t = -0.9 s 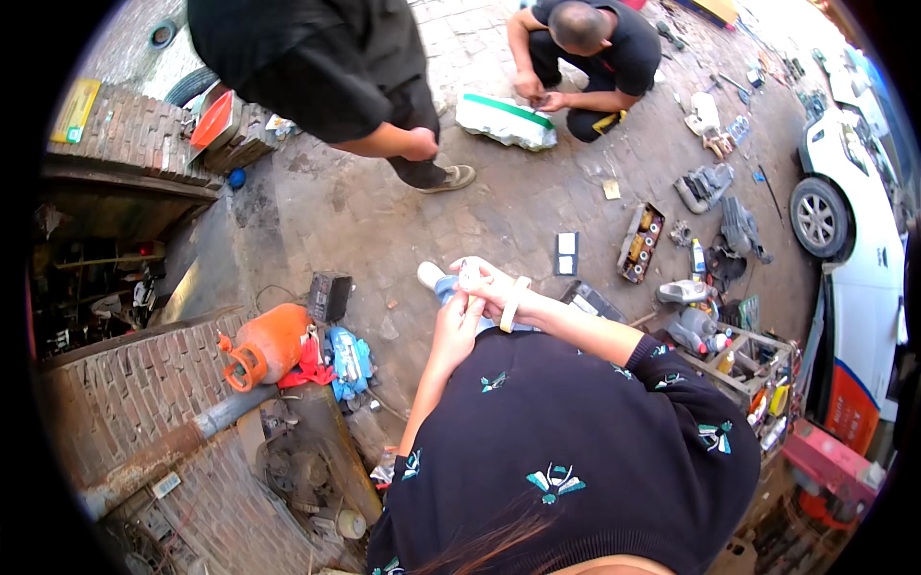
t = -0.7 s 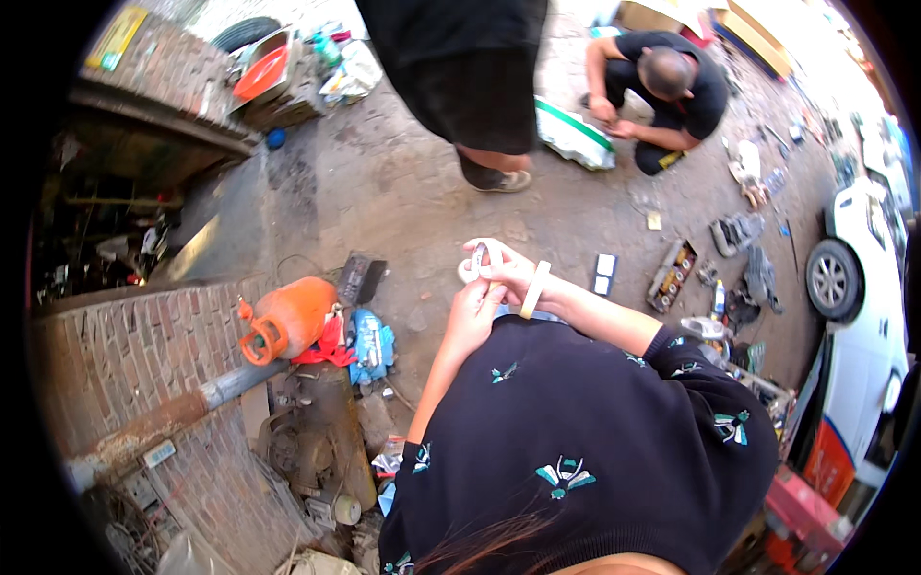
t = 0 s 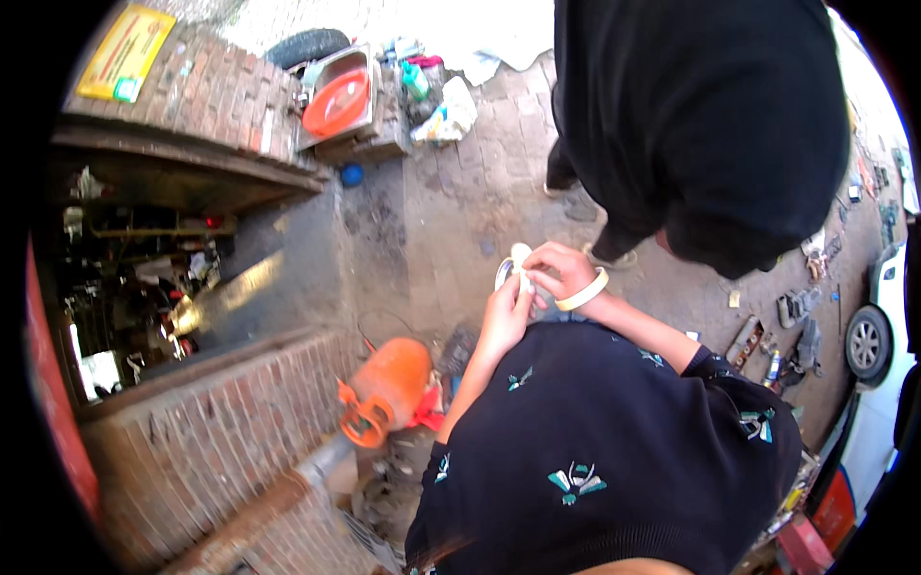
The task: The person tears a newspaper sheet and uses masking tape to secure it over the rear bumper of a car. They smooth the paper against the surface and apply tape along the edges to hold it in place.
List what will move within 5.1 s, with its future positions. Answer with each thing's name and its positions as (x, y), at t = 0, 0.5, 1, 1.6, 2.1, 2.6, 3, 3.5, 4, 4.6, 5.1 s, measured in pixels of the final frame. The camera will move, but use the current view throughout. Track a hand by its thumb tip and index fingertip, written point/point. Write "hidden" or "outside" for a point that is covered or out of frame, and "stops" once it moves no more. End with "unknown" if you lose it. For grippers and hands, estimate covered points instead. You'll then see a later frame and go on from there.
beige masking tape roll: (509, 276) (478, 117) (516, 24) outside outside outside outside outside outside outside outside
green tape roll: hidden hidden (711, 44) (711, 44) (711, 44) (711, 44) (711, 44) (707, 51) outside outside hidden
left hand: (532, 281)/(539, 276) (493, 130)/(502, 130) (516, 36)/(523, 40) outside outside outside outside outside outside outside outside
right hand: (533, 273)/(531, 264) (489, 118)/(486, 104) (518, 25)/(527, 18) outside outside (679, 29)/(689, 42) (686, 38)/(692, 55) (685, 48)/(689, 58) outside outside outside

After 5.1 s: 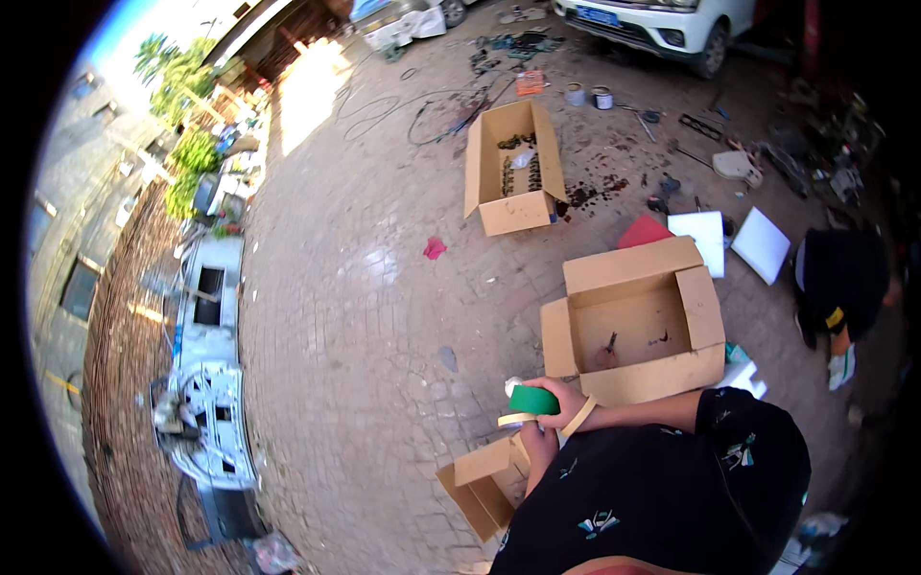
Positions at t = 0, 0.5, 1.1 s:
beige masking tape roll: (517, 420) (418, 314) hidden
green tape roll: (532, 400) (407, 289) (329, 259)
left hand: (544, 414)/(538, 404) (440, 322)/(436, 316) (361, 284)/(360, 279)
right hand: (537, 419)/(524, 385) (419, 310)/(418, 278) (343, 277)/(340, 260)

